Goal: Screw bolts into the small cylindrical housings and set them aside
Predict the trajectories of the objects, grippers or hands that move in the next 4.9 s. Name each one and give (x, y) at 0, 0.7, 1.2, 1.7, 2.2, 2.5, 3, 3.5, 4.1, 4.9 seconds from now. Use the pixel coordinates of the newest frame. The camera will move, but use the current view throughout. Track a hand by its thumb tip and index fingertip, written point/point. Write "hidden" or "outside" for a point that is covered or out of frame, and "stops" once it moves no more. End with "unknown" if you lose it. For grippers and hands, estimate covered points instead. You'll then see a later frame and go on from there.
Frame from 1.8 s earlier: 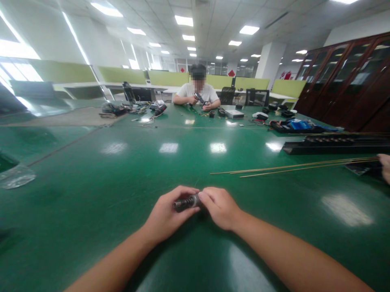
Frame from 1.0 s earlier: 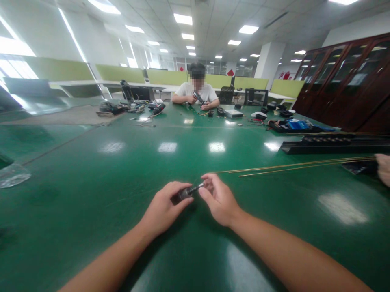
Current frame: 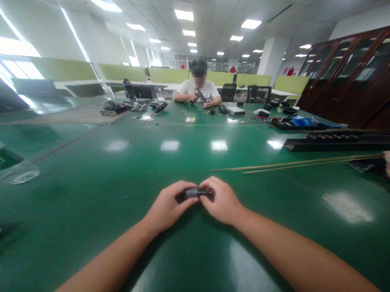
small cylindrical metal housing with bolt: (194, 193) (195, 194) (195, 194) (194, 193) (192, 191) (192, 190) (191, 189) (190, 189) (189, 188) (171, 173)
left hand: (195, 198)/(198, 189) (197, 199)/(198, 190) (197, 199)/(198, 190) (196, 198)/(197, 189) (194, 196)/(195, 186) (193, 195)/(193, 185) (193, 195)/(193, 184) (192, 194)/(192, 184) (191, 193)/(190, 183) (177, 175)/(174, 171)

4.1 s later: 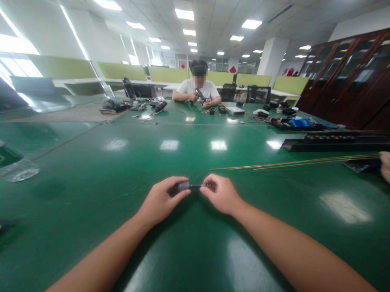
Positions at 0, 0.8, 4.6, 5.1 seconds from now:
small cylindrical metal housing with bolt: (187, 187) (170, 171) hidden hidden
left hand: (189, 191)/(188, 181) (175, 174)/(172, 170) unknown
right hand: (201, 189)/(203, 188) (195, 194)/(201, 196) (181, 227)/(186, 219) (182, 228)/(186, 219)

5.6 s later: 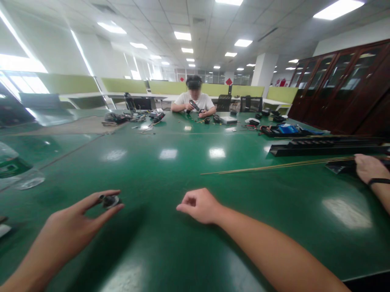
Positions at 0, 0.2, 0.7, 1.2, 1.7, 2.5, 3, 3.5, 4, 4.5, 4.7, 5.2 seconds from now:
small cylindrical metal housing with bolt: hidden (153, 186) (177, 195) (178, 195) (177, 194) (178, 194) (180, 196) stops
right hand: (177, 208)/(182, 210) (182, 198)/(184, 194) (188, 203)/(185, 192) (188, 206)/(179, 192) (187, 208)/(178, 190) (191, 201)/(190, 183) (190, 203)/(186, 192) (187, 202)/(184, 197) (188, 202)/(185, 200) (188, 202)/(187, 201) stops

